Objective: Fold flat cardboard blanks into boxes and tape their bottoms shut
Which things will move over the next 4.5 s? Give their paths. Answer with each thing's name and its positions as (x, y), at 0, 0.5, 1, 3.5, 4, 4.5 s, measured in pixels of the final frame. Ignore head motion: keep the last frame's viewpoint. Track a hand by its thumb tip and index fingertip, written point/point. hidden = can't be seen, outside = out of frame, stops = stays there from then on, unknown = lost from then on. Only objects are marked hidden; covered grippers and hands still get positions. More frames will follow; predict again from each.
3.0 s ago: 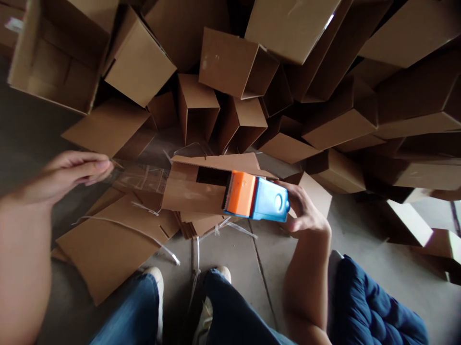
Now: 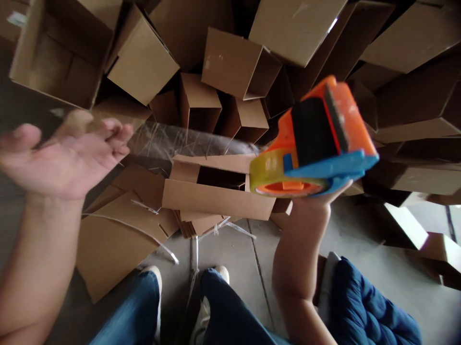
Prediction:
orange and blue tape dispenser: (313, 144) (252, 150) (254, 154) (252, 164) (258, 176) (256, 178)
right hand: (328, 140)/(307, 161) (265, 128)/(265, 154) (266, 135)/(258, 152) (269, 147)/(256, 162) (272, 165)/(276, 182) (272, 170)/(275, 185)

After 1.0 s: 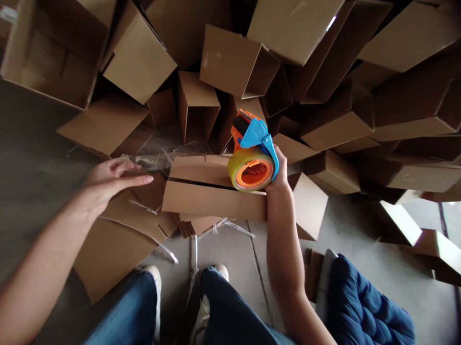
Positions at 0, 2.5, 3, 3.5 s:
orange and blue tape dispenser: (253, 153) (251, 164) (257, 175) (255, 177)
right hand: (265, 134)/(257, 151) (268, 146)/(255, 162) (271, 164)/(275, 181) (271, 170)/(274, 185)

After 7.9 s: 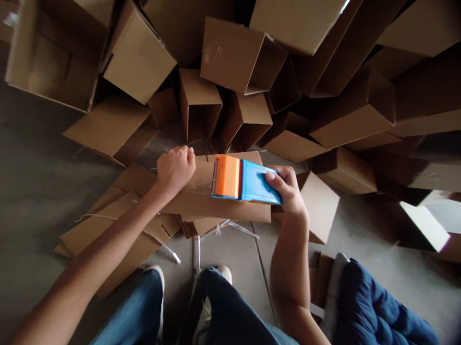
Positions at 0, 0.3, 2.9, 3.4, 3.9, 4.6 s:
orange and blue tape dispenser: (245, 180) (243, 184) (312, 199) (302, 199) (292, 200) (318, 205)
left hand: (191, 149)/(189, 159) (191, 150)/(188, 160) (192, 153)/(189, 163) (195, 152)/(191, 163) stops
right hand: (263, 172)/(273, 186) (260, 175)/(279, 189) (313, 204)/(323, 204) unknown

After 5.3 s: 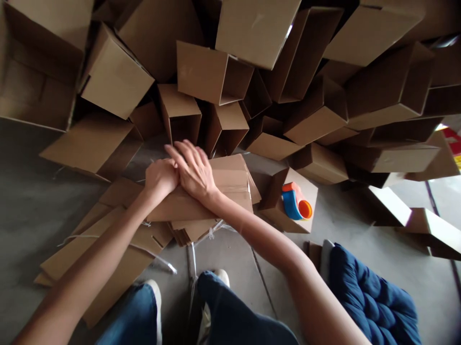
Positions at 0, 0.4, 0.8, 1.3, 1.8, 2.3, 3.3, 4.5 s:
left hand: (179, 162)/(176, 171) (181, 159)/(177, 170) (189, 156)/(186, 165) (189, 159)/(185, 168) (189, 159)/(186, 168) (192, 160)/(184, 171) (223, 166)/(218, 165) (185, 190)/(167, 167)
right hand: (188, 155)/(179, 132) (187, 158)/(191, 162) (191, 156)/(192, 159) (202, 152)/(199, 129) (236, 155)/(232, 131) (254, 154)/(258, 135) (235, 160)/(230, 159) (254, 161)/(251, 157)

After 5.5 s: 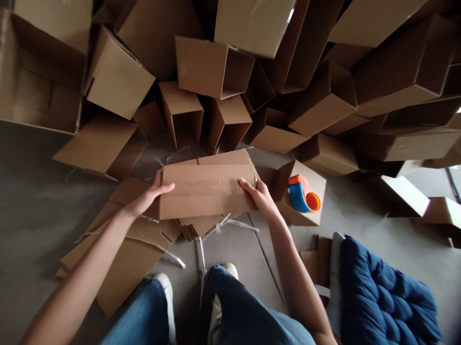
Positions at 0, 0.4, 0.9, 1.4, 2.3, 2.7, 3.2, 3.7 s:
narrow brown cardboard box: (208, 190) (209, 189) (208, 190) (209, 190) (208, 190) (209, 189) (209, 189) (213, 174)
left hand: (177, 183)/(175, 173) (170, 178)/(175, 168) (173, 176)/(170, 169) (189, 182)/(168, 165) (188, 183)/(171, 165) (180, 181)/(176, 181) (182, 183)/(178, 182) unknown
right hand: (240, 178)/(239, 176) (251, 172)/(242, 171) (251, 173)/(244, 168) (251, 174)/(246, 166) (254, 174)/(245, 167) (252, 173)/(248, 163) (247, 174)/(248, 159) (273, 172)/(254, 163)

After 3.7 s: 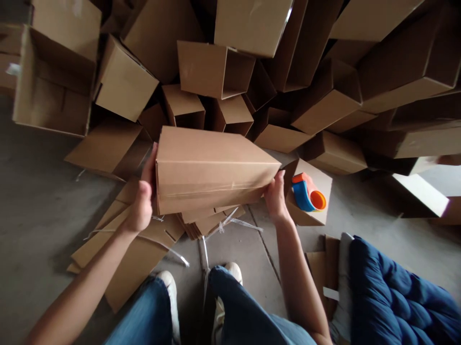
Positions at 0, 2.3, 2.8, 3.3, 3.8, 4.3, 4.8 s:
flat slotted cardboard blank: (226, 156) (226, 156) (218, 184) (217, 184) (218, 184) (216, 178) (214, 169)
right hand: (273, 169)/(255, 161) (237, 192)/(231, 187) (256, 191)/(256, 182) (256, 188)/(261, 183) (258, 187)/(260, 185) (262, 183)/(264, 180) (288, 171)/(279, 168)

